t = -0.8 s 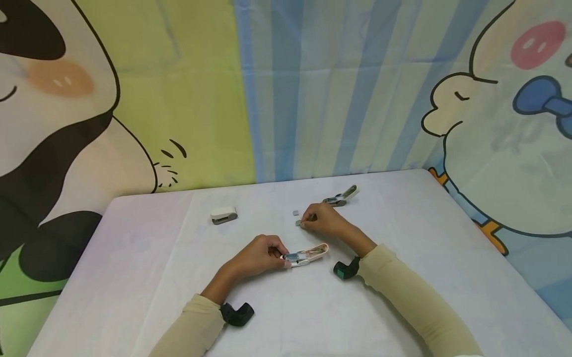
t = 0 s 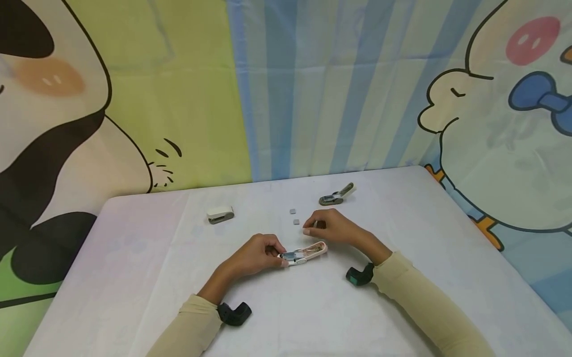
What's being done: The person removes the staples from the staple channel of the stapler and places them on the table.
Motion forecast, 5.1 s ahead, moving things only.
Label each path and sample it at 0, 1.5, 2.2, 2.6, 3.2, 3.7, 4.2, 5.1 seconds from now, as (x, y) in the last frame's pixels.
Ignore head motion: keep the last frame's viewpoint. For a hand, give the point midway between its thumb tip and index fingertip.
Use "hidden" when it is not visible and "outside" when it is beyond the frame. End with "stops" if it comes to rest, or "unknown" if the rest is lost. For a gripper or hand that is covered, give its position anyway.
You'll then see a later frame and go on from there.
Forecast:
pink and white stapler: (304, 255) (310, 247) (339, 216) (346, 213) (345, 214) (337, 214) stops
left hand: (284, 261) (295, 252) (321, 223) (328, 221) (327, 221) (309, 212) (263, 200) (211, 206)
right hand: (302, 233) (322, 244) (348, 213) (354, 208) (351, 205) (343, 191) (302, 194) (228, 203)

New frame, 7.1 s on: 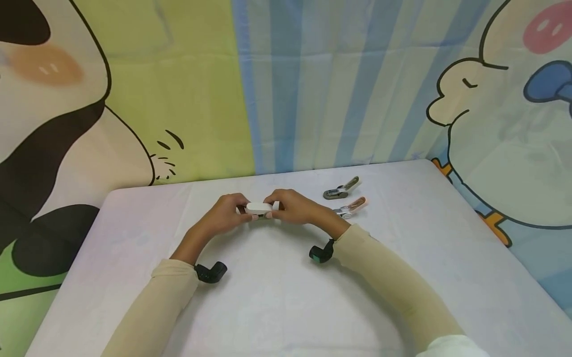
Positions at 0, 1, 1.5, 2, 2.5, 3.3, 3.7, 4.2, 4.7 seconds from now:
cream and grey stapler: (259, 209) (284, 231) (293, 242) (291, 243) (293, 243) (294, 241) (295, 242) (299, 243) (301, 245)
left hand: (252, 215) (276, 238) (284, 250) stops
right hand: (262, 212) (289, 235) (297, 246) (294, 248) (290, 249) (292, 247) (297, 247) (304, 245) (311, 248)

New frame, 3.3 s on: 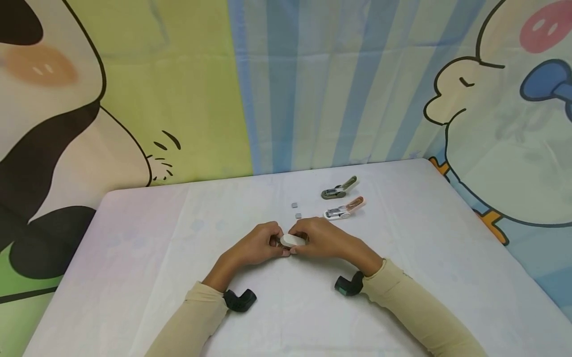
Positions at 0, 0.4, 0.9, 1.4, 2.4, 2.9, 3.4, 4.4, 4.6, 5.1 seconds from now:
small silver staple strip: hidden (286, 246) (285, 246) (285, 246) (283, 249) (287, 248) (287, 246) (296, 225) (299, 221) (299, 227)
right hand: (289, 247) (294, 247) (302, 246) (309, 248) (281, 253) (290, 252) (289, 250) (297, 227) (301, 223) (301, 229)

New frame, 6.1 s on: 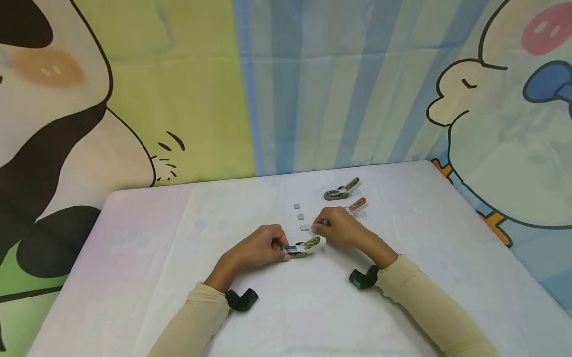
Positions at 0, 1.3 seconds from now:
cream and grey stapler: (303, 248) (321, 247)
left hand: (286, 255) (303, 256)
right hand: (312, 229) (333, 243)

